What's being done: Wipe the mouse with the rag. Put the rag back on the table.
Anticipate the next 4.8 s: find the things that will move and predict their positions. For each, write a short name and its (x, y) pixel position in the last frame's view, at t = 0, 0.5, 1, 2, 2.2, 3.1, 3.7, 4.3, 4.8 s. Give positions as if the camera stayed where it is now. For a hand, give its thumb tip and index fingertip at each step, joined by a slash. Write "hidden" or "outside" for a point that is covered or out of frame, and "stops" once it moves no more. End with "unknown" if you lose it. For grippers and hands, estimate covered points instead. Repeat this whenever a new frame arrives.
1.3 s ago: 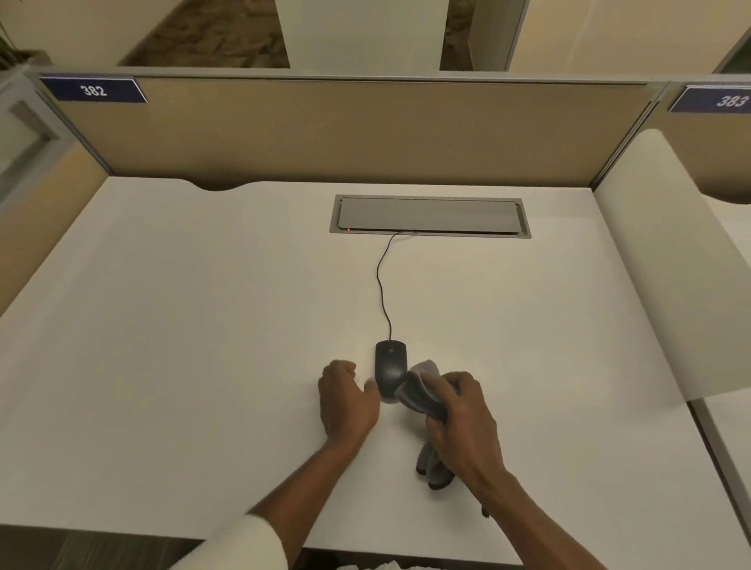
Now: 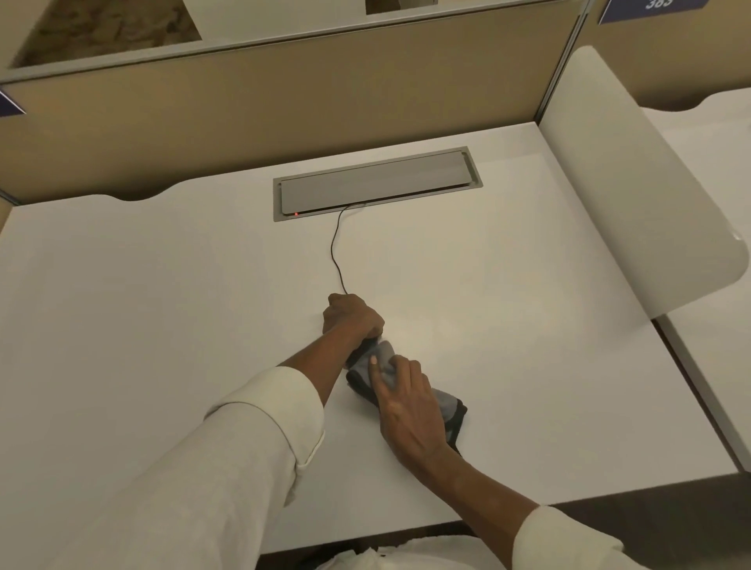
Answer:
gray rag with black trim: (405, 391) (407, 398) (407, 403) (418, 415) (431, 416) (401, 419) (375, 340) (217, 257) (200, 228)
left hand: (374, 331)/(346, 314) (374, 332)/(347, 314) (370, 332)/(347, 314) (375, 334)/(337, 320) (382, 325)/(332, 320) (377, 386)/(382, 393) (300, 346)/(306, 358) (131, 252)/(139, 251) (139, 212)/(145, 212)
right hand: (386, 418)/(380, 368) (386, 422)/(380, 372) (386, 427)/(379, 380) (421, 422)/(411, 377) (430, 406)/(421, 368) (394, 414)/(403, 375) (418, 295)/(410, 289) (263, 215)/(262, 204) (244, 200)/(251, 185)

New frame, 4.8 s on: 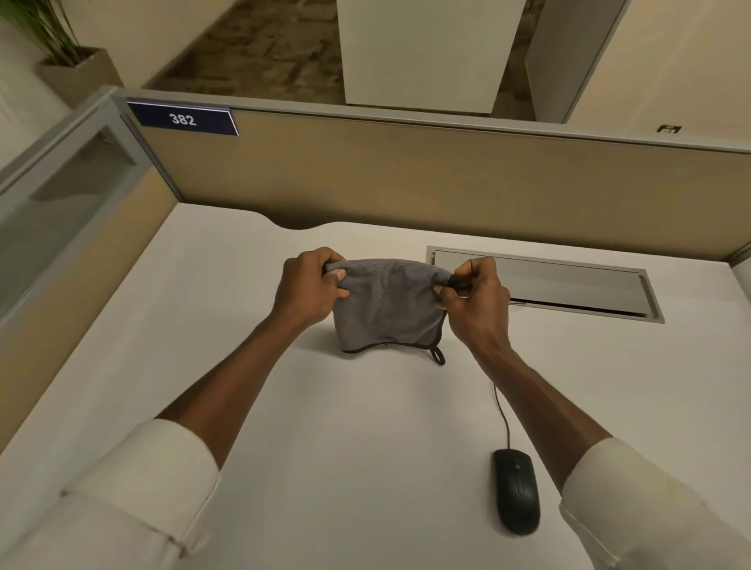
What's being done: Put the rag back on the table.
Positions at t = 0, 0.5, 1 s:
gray rag with black trim: (391, 304) (394, 285) (395, 282)
left hand: (336, 271)/(342, 273) (366, 260)/(362, 253) (380, 310)/(374, 253)
right hand: (443, 288)/(459, 278) (437, 272)/(440, 253) (410, 309)/(423, 265)

